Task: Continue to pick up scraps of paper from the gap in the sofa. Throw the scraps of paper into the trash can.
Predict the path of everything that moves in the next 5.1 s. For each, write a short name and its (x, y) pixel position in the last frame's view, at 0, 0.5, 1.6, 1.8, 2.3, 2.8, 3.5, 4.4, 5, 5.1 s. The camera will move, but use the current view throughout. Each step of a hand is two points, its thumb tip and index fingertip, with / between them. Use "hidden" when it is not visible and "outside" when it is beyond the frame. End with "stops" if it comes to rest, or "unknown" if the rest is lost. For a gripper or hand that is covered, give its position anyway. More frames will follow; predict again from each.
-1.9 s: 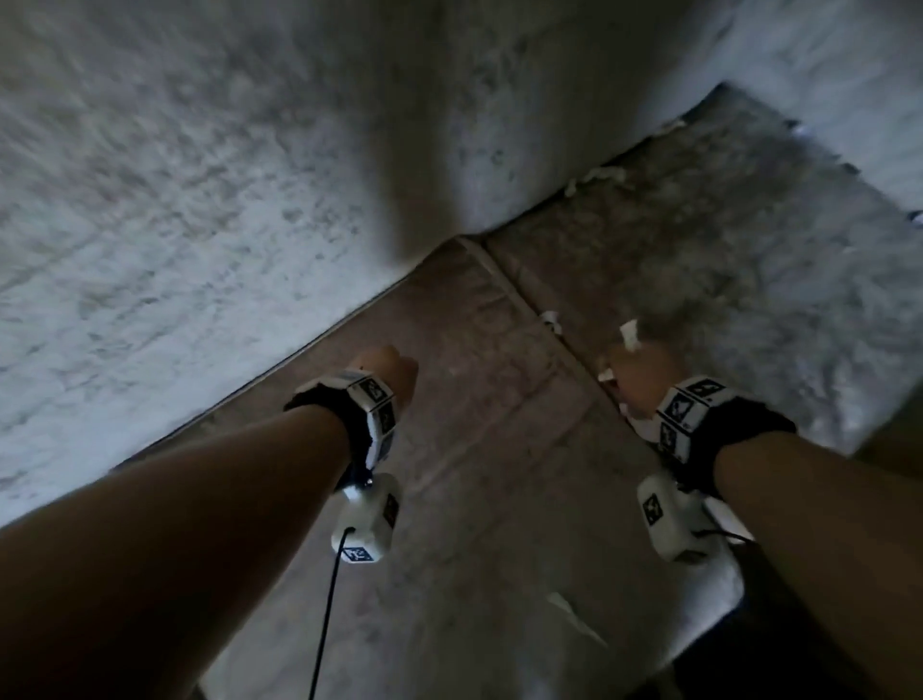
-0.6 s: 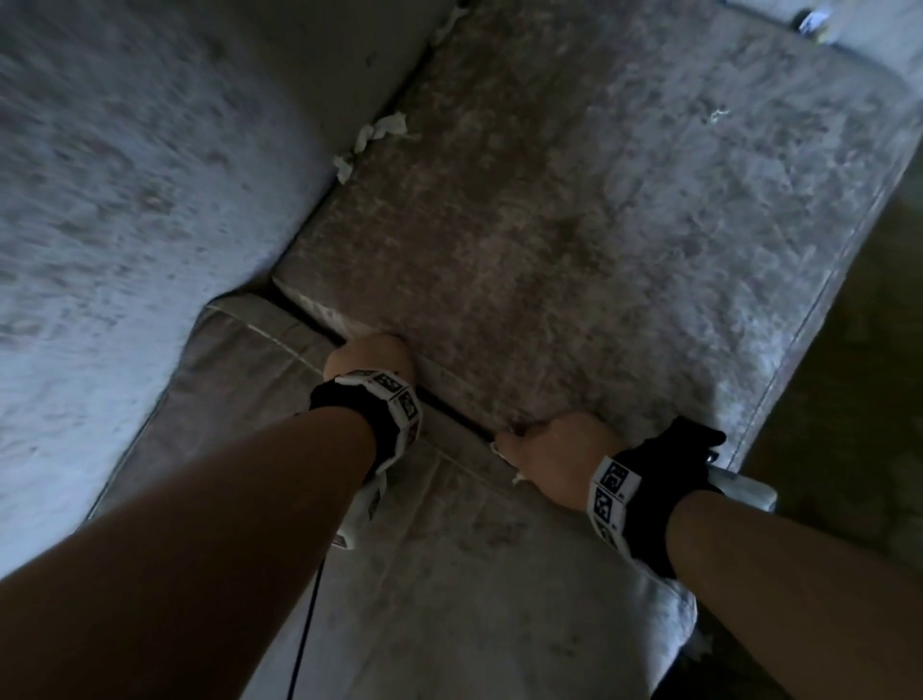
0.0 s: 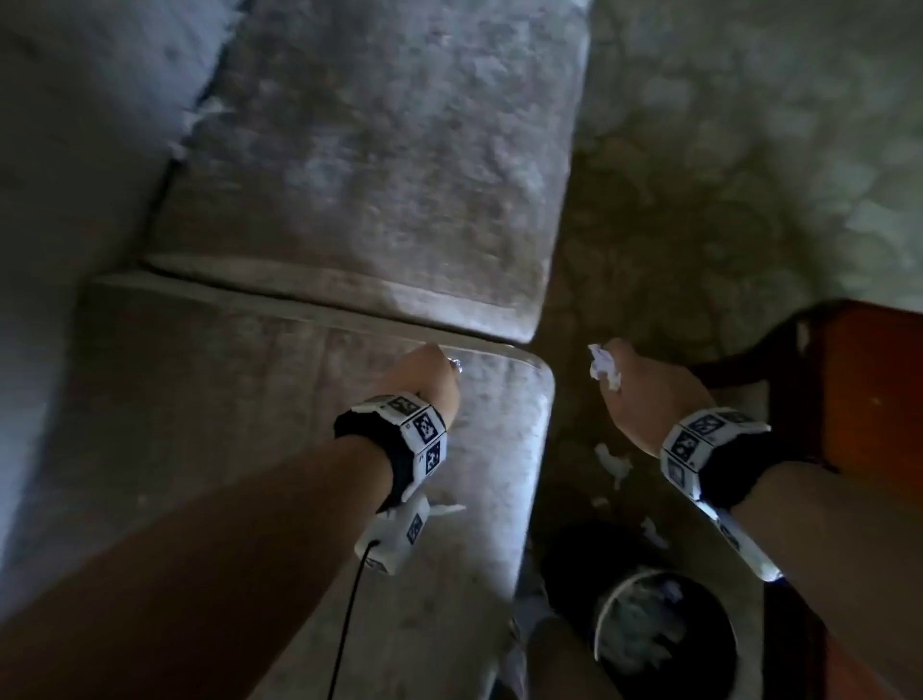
bunch of white paper scraps: (604, 367) (790, 631) outside outside outside (732, 698) hidden hidden outside outside
small crumpled paper scrap: (454, 365) (722, 621) hidden hidden hidden hidden hidden hidden hidden hidden
left hand: (448, 357)/(432, 367) (708, 601)/(677, 593) outside outside outside (746, 689)/(743, 674) outside/(776, 696) outside outside outside
right hand: (594, 367)/(600, 358) (785, 634)/(782, 599) outside outside outside outside outside outside outside outside

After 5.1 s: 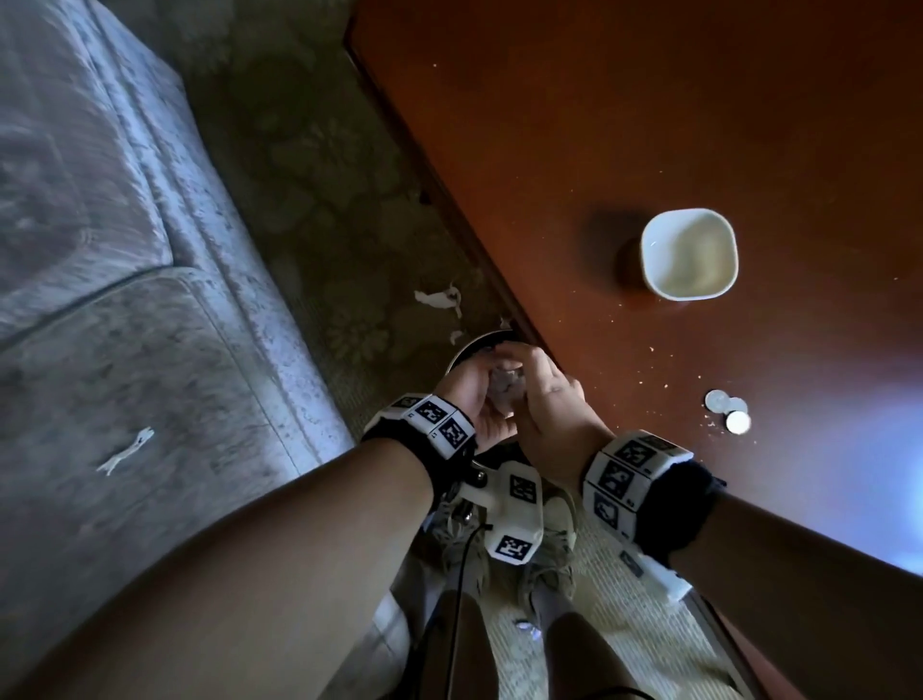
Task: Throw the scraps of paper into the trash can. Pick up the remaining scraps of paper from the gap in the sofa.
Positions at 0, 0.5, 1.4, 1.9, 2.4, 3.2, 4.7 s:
silver coin: (737, 423) (737, 423) (737, 423) (737, 423) (737, 423) (694, 392) hidden
left hand: (511, 366)/(525, 370) (510, 369)/(495, 361) (581, 339)/(557, 318) (633, 344)/(638, 323) (628, 349)/(642, 318) (614, 367)/(619, 337) (27, 468)/(16, 454)
right hand: (524, 402)/(499, 349) (675, 381)/(710, 383) (693, 384)/(713, 399) (670, 260)/(677, 253) (717, 394)/(722, 372) (691, 400)/(697, 388) outside

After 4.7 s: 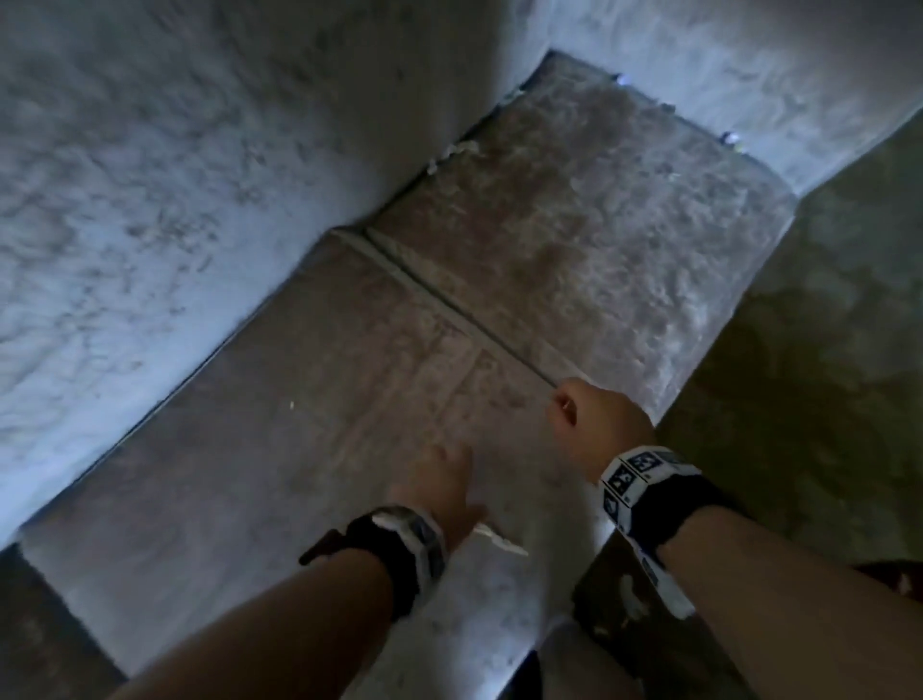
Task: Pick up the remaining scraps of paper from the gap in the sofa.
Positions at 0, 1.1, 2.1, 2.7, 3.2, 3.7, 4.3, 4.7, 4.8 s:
left hand: (478, 498)/(467, 453) (478, 239)/(485, 262) (458, 177)/(429, 188) (481, 140)/(466, 146) (614, 62)/(594, 92) (626, 92)/(603, 93) (634, 89)/(624, 100) (750, 140)/(721, 151) (752, 150)/(716, 158)
right hand: (551, 400)/(557, 411) (537, 156)/(563, 180) (499, 105)/(528, 81) (569, 68)/(568, 95) (711, 97)/(704, 125) (616, 122)/(630, 122) (688, 109)/(670, 133) (797, 118)/(765, 158) (794, 162)/(775, 183)

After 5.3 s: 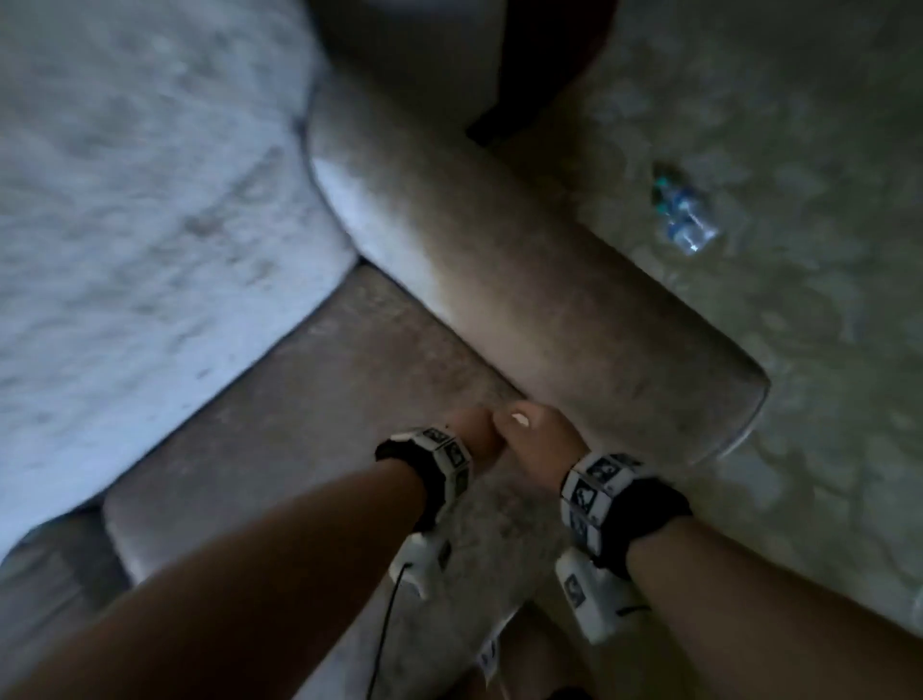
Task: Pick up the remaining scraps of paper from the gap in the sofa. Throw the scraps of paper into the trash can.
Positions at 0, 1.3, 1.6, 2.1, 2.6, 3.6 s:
silver coin: (521, 419) hidden hidden outside hidden hidden

